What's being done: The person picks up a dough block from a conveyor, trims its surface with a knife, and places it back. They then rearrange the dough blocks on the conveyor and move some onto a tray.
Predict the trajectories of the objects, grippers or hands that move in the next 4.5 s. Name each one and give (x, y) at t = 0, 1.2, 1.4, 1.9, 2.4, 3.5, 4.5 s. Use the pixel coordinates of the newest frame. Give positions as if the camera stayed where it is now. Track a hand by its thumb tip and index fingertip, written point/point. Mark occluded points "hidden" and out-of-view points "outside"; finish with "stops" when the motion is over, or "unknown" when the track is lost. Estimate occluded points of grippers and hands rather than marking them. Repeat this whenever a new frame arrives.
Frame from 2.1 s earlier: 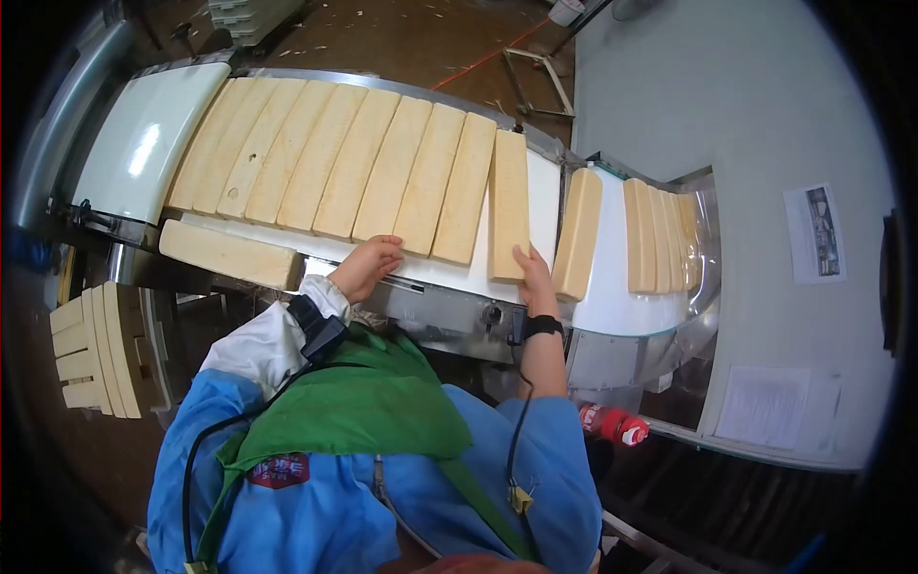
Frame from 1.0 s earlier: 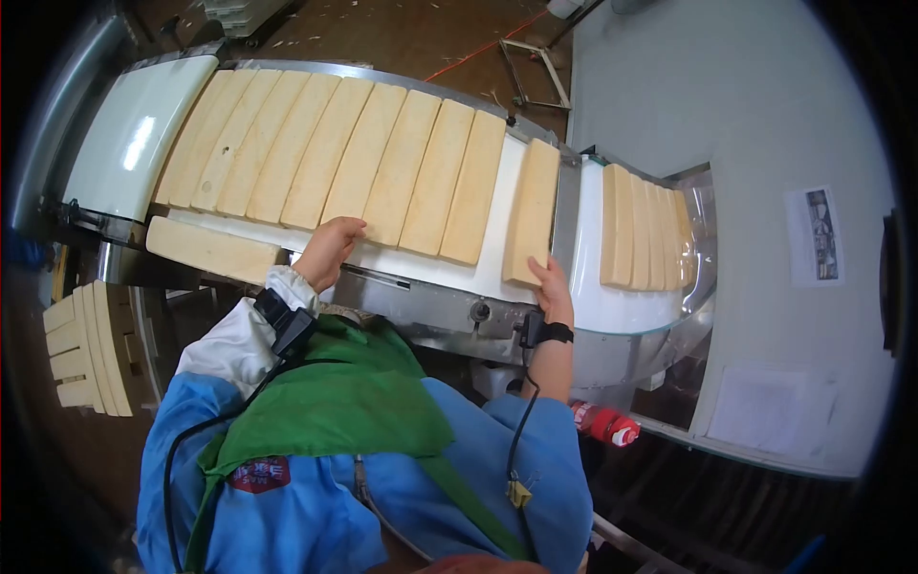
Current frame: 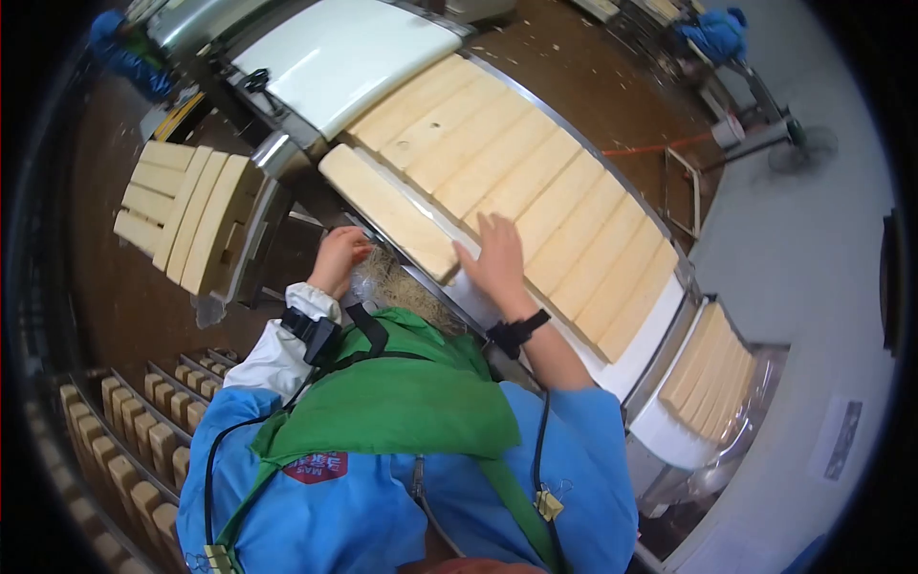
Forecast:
long dough block with small dark spots: (390, 212) (356, 181) (365, 173) (361, 150) (364, 135) (344, 119) (343, 120)
slim metal knife: hidden (512, 313) (510, 311) (512, 314) (427, 88) (348, 110) (340, 159)
left hand: (362, 235)/(362, 229) (287, 173)/(383, 154) (280, 150)/(385, 140) (293, 132)/(360, 128) (275, 123)/(351, 113) (240, 109)/(322, 98) (227, 98)/(323, 84)
right hand: (458, 247)/(485, 209) (529, 338)/(540, 334) (526, 338)/(538, 336) (527, 335)/(532, 332) (469, 123)/(475, 137) (401, 128)/(430, 143) (394, 181)/(422, 192)

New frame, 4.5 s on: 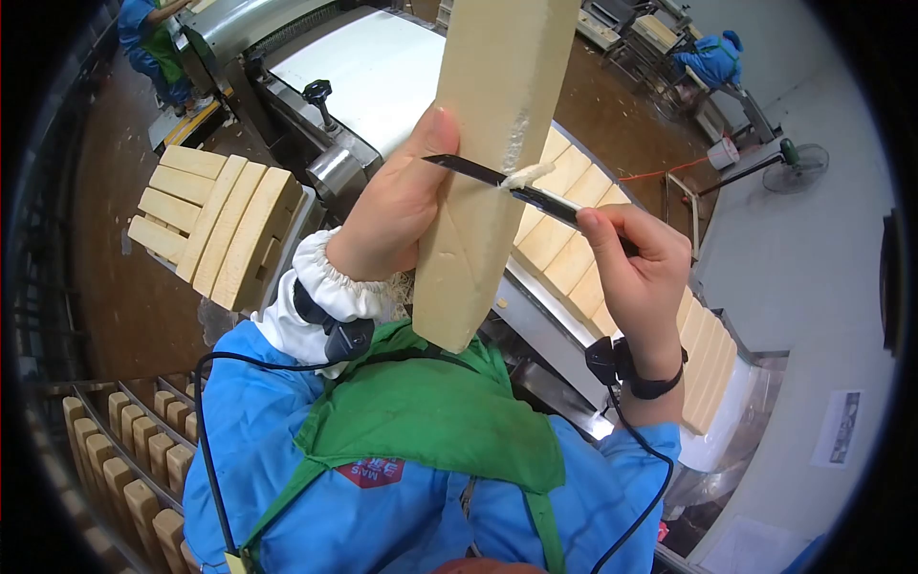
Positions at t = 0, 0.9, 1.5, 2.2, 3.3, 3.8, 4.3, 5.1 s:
long dough block with small dark spots: (486, 151) (488, 151) (465, 150) (430, 159) (428, 166) (422, 157) (427, 154) (580, 252)
slim metal knife: (516, 189) (516, 222) (515, 241) (575, 181) (519, 208) (504, 217) (527, 310) (543, 329)
left hand: (427, 106)/(500, 119) (425, 88)/(496, 99) (414, 76)/(486, 86) (422, 95)/(507, 96) (415, 102)/(494, 106) (398, 93)/(485, 96) (423, 74)/(494, 87) (640, 253)/(634, 235)

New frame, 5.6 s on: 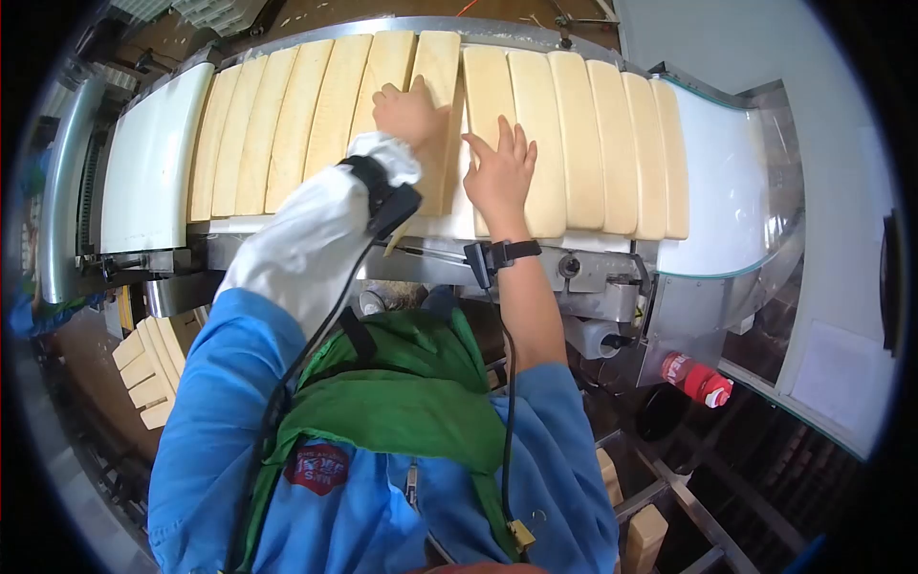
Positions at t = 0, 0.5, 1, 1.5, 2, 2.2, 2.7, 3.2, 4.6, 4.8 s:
long dough block with small dark spots: (433, 118) (404, 121) (387, 109) (271, 149) stops
long pale dough block: (492, 132) (472, 126) (442, 129) (308, 145) stops
long pale dough block: (539, 142) (539, 142) (539, 142) (505, 130) (498, 131) (490, 130) (463, 133) (440, 139) (349, 142) (349, 142)
long pale dough block: (578, 142) (578, 142) (578, 142) (578, 142) (578, 142) (578, 142) (578, 142) (578, 142) (467, 131) (440, 119)
left hand: (441, 109)/(412, 79) (405, 192)/(406, 155) (409, 190)/(400, 173) (361, 219)/(351, 203) (341, 214)/(334, 203) (304, 208)/(281, 203) (270, 186)/(239, 200) (227, 190)/(200, 207) (346, 213)/(325, 183) (342, 209)/(323, 182)
right hand: (475, 162)/(470, 136) (456, 197)/(495, 164) (476, 175)/(466, 168) (450, 163)/(468, 123) (497, 192)/(534, 165) (490, 193)/(531, 165) (469, 192)/(512, 154) (471, 170)/(493, 161) (484, 183)/(498, 172) (459, 168)/(475, 158)

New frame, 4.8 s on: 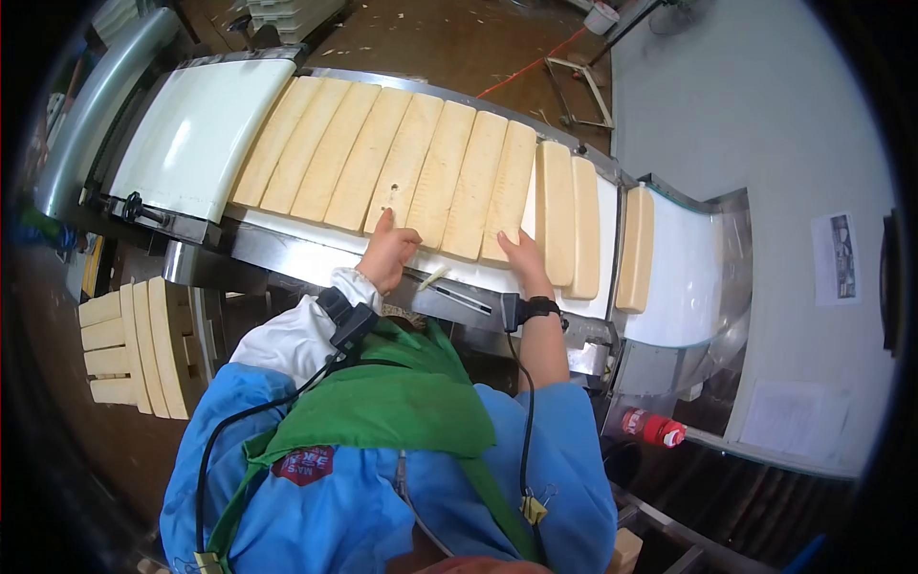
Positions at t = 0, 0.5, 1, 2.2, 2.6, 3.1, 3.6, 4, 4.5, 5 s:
slim metal knife: (455, 296) (455, 296) (455, 296) (455, 296) (455, 296) (455, 296) (455, 296) (440, 285) (384, 256) (421, 232)
long pale dough block: (509, 191) (497, 207) stops
long pale dough block: (558, 212) (546, 210) (548, 213) (529, 209) stops
long pale dough block: (584, 227) (584, 227) (584, 227) (568, 212) (551, 217) stops
long pale dough block: (634, 248) (634, 248) (634, 248) (634, 248) (638, 246) (590, 230) (582, 238) stops
left hand: (414, 236)/(388, 212) (449, 258)/(450, 243) (490, 274)/(489, 270) (473, 276)/(483, 252) (453, 269)/(450, 267) (456, 252)/(462, 256) (435, 253)/(444, 257) (365, 269)/(374, 271) (406, 279)/(417, 282) (421, 243)/(415, 242)
right hand: (498, 231)/(506, 227) (518, 258)/(563, 249) (530, 254)/(540, 242) (535, 243)/(537, 243) (620, 283)/(646, 288) (584, 268)/(582, 260) (503, 286)/(508, 277) (470, 309)/(472, 304) (400, 301)/(400, 296) (519, 310)/(521, 307)

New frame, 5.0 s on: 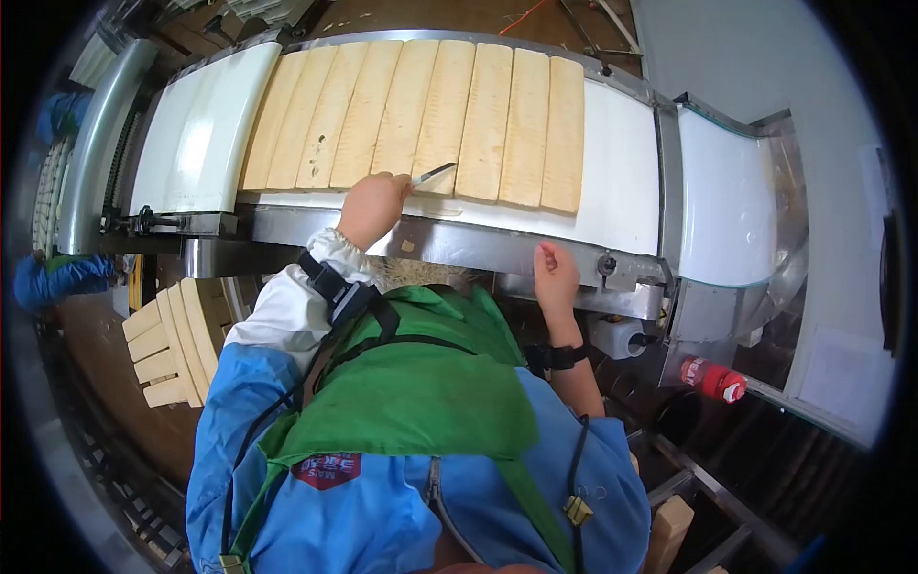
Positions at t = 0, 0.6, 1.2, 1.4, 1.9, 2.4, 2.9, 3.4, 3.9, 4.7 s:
slim metal knife: (422, 179) (416, 178) (400, 210) (402, 197) (393, 196) (339, 213) (483, 248) hidden hidden (468, 233)
left hand: (408, 189)/(403, 190) (405, 187)/(397, 189) (379, 216)/(381, 215) (379, 206)/(381, 204) (385, 201)/(375, 203) (352, 221)/(358, 226) (473, 237)/(489, 246) (336, 182)/(336, 187) (353, 174)/(364, 161) (282, 168)/(261, 184)
right hand: (538, 249)/(541, 245) (530, 250)/(532, 245) (525, 251)/(526, 245) (525, 254)/(527, 247) (525, 260)/(527, 252) (518, 254)/(520, 247) (521, 233)/(522, 226) (370, 194)/(355, 151) (350, 186)/(325, 158) (411, 177)/(438, 116)

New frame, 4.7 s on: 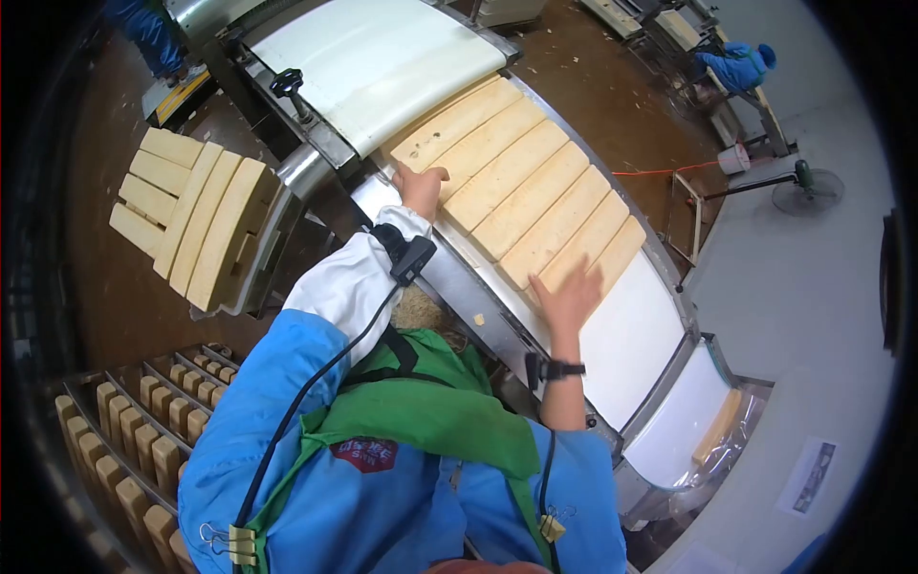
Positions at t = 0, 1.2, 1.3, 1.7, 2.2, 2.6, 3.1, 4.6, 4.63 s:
long pale dough block: (225, 234) (215, 230) (216, 229) (232, 243) (292, 203) (609, 286) (586, 257) (564, 242) (564, 242)
left hand: (443, 175)/(405, 163) (239, 222)/(215, 201) (240, 219)/(218, 198) (246, 240)/(233, 214) (333, 245)/(289, 172) (512, 260)/(492, 236) (517, 257)/(495, 225) (213, 221)/(198, 202) (215, 222)/(200, 205)
right hand: (533, 280)/(585, 256) (445, 263)/(476, 238) (427, 260)/(456, 233) (404, 260)/(429, 231) (357, 319)/(402, 247) (606, 297)/(606, 284) (576, 267)/(589, 271) (408, 255)/(439, 224) (407, 257)/(438, 226)

